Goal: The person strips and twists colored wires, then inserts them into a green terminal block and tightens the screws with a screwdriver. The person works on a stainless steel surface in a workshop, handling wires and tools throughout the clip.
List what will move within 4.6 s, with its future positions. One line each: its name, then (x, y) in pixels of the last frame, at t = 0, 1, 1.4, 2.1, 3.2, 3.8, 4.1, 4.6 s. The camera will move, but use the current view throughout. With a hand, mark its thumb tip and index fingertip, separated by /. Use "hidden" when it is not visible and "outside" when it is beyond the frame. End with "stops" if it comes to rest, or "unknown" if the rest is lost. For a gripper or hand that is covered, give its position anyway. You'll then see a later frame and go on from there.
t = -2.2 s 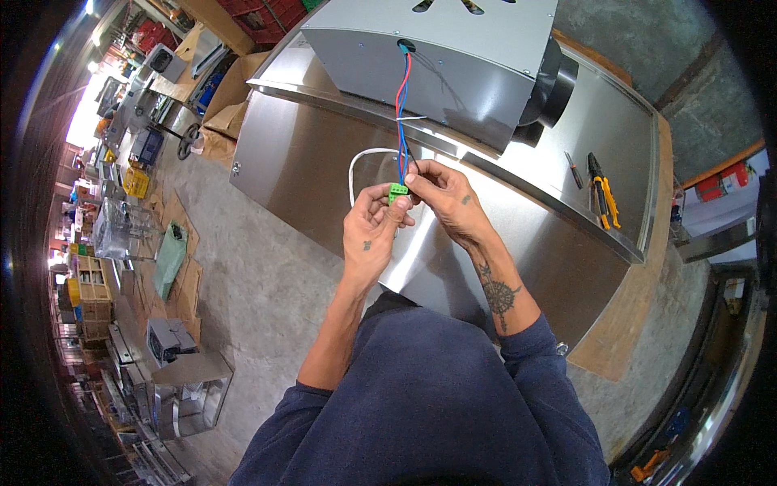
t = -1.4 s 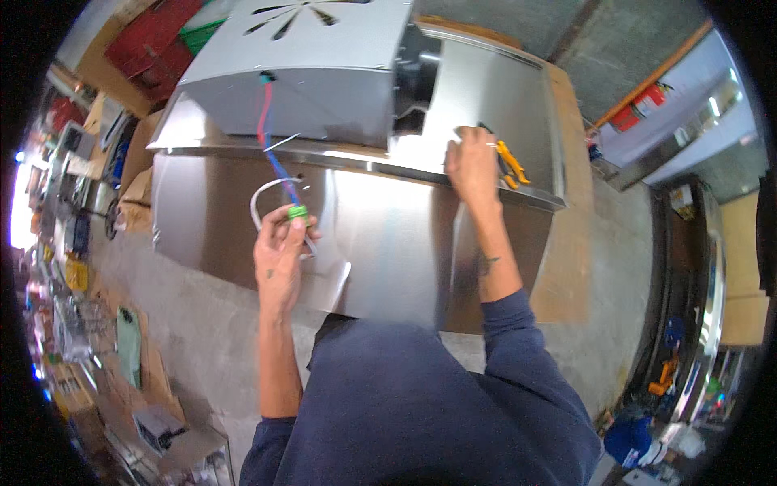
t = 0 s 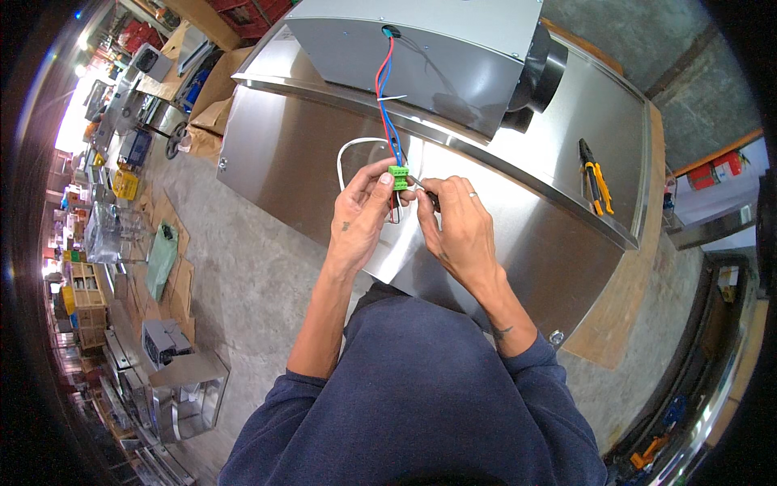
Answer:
small screwdriver: (427, 192) (424, 180) (424, 179) (419, 179) (426, 175) (421, 175) (416, 177) (413, 179)
right hand: (422, 197)/(428, 185) (437, 185)/(443, 177) (433, 185)/(440, 176) (427, 183)/(436, 175) (423, 180)/(440, 173) (426, 182)/(437, 175) (422, 185)/(434, 180) (419, 178)/(431, 190)

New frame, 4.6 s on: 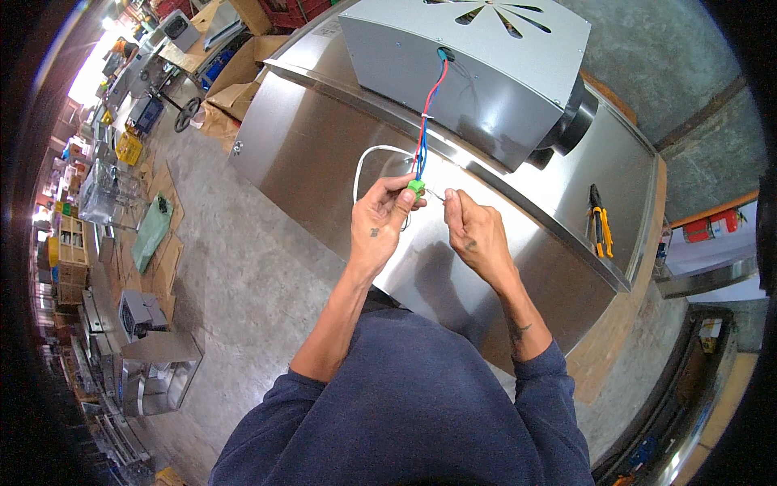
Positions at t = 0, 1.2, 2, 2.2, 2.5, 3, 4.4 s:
small screwdriver: (443, 199) (439, 201) (452, 173) (459, 170) (448, 179) (446, 180) (453, 192)
white cable: (359, 164) (358, 164) (368, 162) (370, 163) (370, 162) (370, 163) (382, 216)
left hand: (413, 191)/(417, 177) (417, 192)/(420, 179) (410, 197)/(422, 186) (409, 198)/(422, 186) (399, 194)/(413, 184) (411, 195)/(412, 174) (416, 172)/(415, 165)
right hand: (445, 199)/(453, 212) (444, 191)/(437, 216) (431, 170)/(424, 176) (435, 166)/(431, 170) (427, 174)/(422, 177) (433, 180)/(419, 176) (426, 196)/(432, 182)

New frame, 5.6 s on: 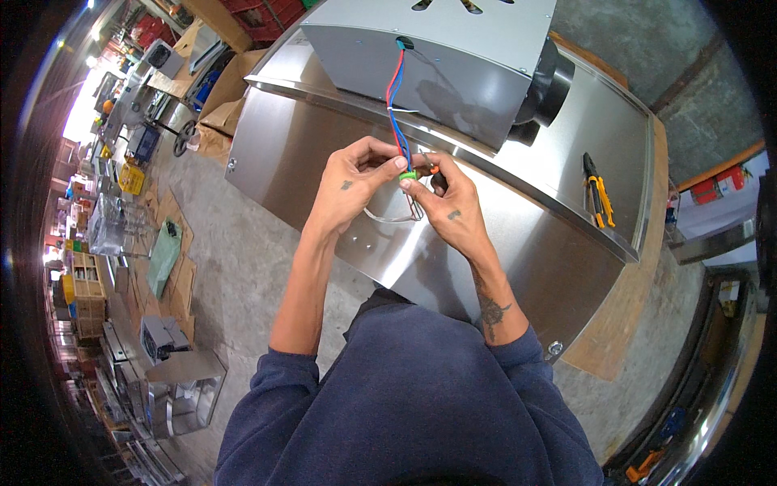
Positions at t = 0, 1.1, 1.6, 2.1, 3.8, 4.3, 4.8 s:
small screwdriver: (435, 170) (436, 173) (442, 190) (435, 184) (456, 179) (459, 172) (457, 171)
bundle of red, blue and black wires: (390, 112) (395, 108) (398, 107) (405, 106) (427, 103) (427, 100) (427, 94)
white cable: (370, 215) (353, 158) (350, 159) (348, 160) (341, 181) stops
left hand: (405, 162)/(401, 158) (412, 196)/(411, 165) (414, 195)/(415, 163) (417, 194)/(416, 164) (427, 194)/(426, 170) (425, 192)/(426, 166) (425, 187)/(427, 164)
right hand: (402, 185)/(411, 167) (443, 183)/(437, 172) (434, 195)/(441, 186) (434, 192)/(444, 186) (456, 181)/(461, 174) (456, 175)/(465, 172) (462, 175)/(471, 174)

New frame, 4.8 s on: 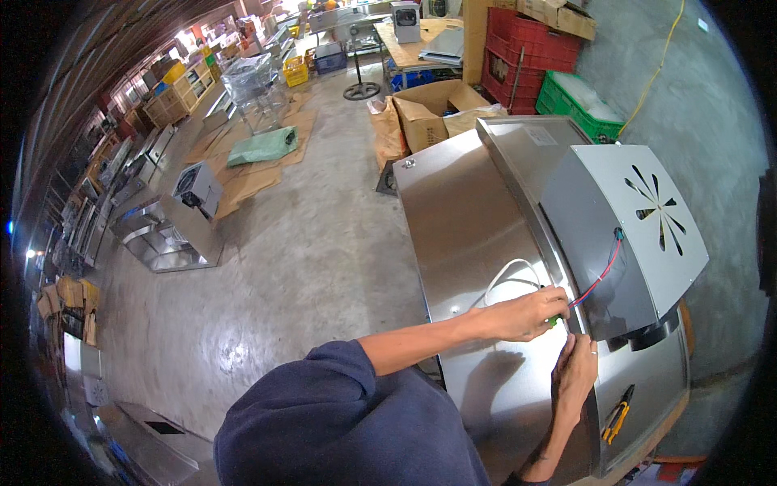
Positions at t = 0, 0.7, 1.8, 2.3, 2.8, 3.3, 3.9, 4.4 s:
green terminal block: (552, 320) (554, 323) (556, 324) (558, 326) hidden hidden hidden (560, 335)
left hand: (548, 328)/(564, 316) (549, 333)/(564, 320) (550, 331)/(564, 320) (553, 331)/(568, 322) (550, 335)/(564, 325) (558, 340)/(570, 331) (551, 338)/(566, 330) (552, 347)/(572, 331)
right hand: (570, 339)/(574, 343) (576, 342)/(580, 344) (577, 338)/(577, 344) (575, 341)/(577, 347) (573, 340)/(576, 346) (583, 336)/(572, 357) (571, 338)/(566, 349) (571, 335)/(563, 331)

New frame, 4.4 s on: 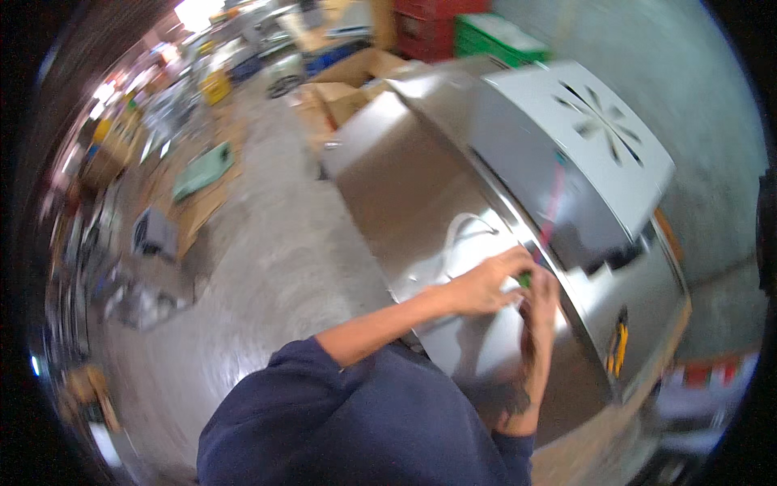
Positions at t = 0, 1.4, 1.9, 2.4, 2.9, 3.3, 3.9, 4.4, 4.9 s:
green terminal block: (526, 279) (508, 272) stops
bundle of red, blue and black wires: (550, 216) (527, 210) (533, 212) stops
white cable: (453, 227) (463, 280) (466, 280) (465, 281) (466, 283) (465, 283) (463, 285) (475, 222) (474, 224)
left hand: (521, 294)/(538, 272) (512, 255)/(513, 246) (516, 252)/(518, 241) (517, 251)/(519, 239) (517, 252)/(518, 241) (516, 254)/(517, 245) (517, 255)/(518, 243) (507, 274)/(521, 253) (500, 285)/(517, 261)
right hand: (540, 275)/(531, 271) (502, 276)/(517, 269) (502, 275)/(517, 268) (501, 275)/(516, 268) (500, 273)/(516, 269) (501, 272)/(517, 268) (500, 273)/(513, 268) (506, 272)/(514, 264) (520, 278)/(517, 270)

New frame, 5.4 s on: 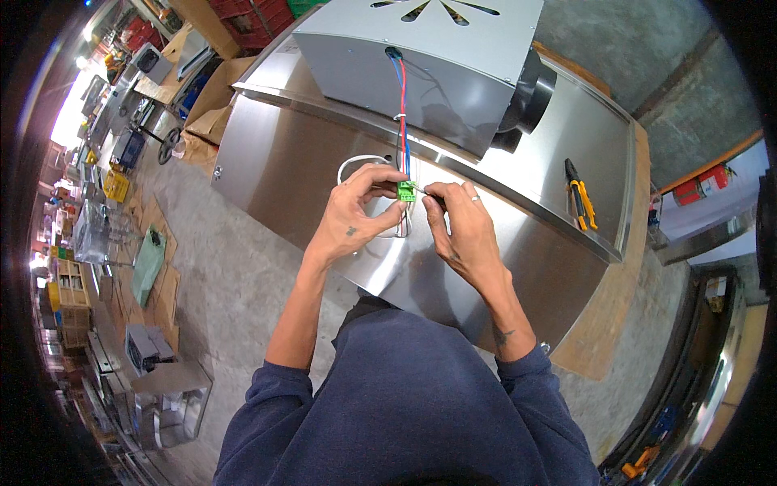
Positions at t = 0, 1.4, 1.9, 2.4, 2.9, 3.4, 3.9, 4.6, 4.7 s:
green terminal block: (406, 191) (405, 190) (419, 185) (426, 188) (427, 189) (424, 189) (423, 191) hidden hidden
small screwdriver: (433, 198) (429, 194) (445, 180) stops
bundle of red, blue and black wires: (402, 118) (410, 116) (428, 106) stops
white cable: (341, 168) (332, 170) (326, 187) stops
left hand: (403, 208)/(403, 175) (403, 206)/(409, 178) (414, 196)/(423, 174) (419, 200)/(427, 174) (421, 199)/(430, 173) (415, 200)/(424, 179) (416, 199)/(424, 178) (423, 200)/(429, 180) (424, 197)/(429, 182)
right hand: (428, 204)/(432, 192) (429, 204)/(436, 192) (452, 182)/(464, 178) (456, 180)/(466, 175) (463, 178)/(470, 176) (454, 180)/(463, 178) (455, 186)/(464, 186) (455, 189)/(461, 183) (452, 189)/(464, 189)

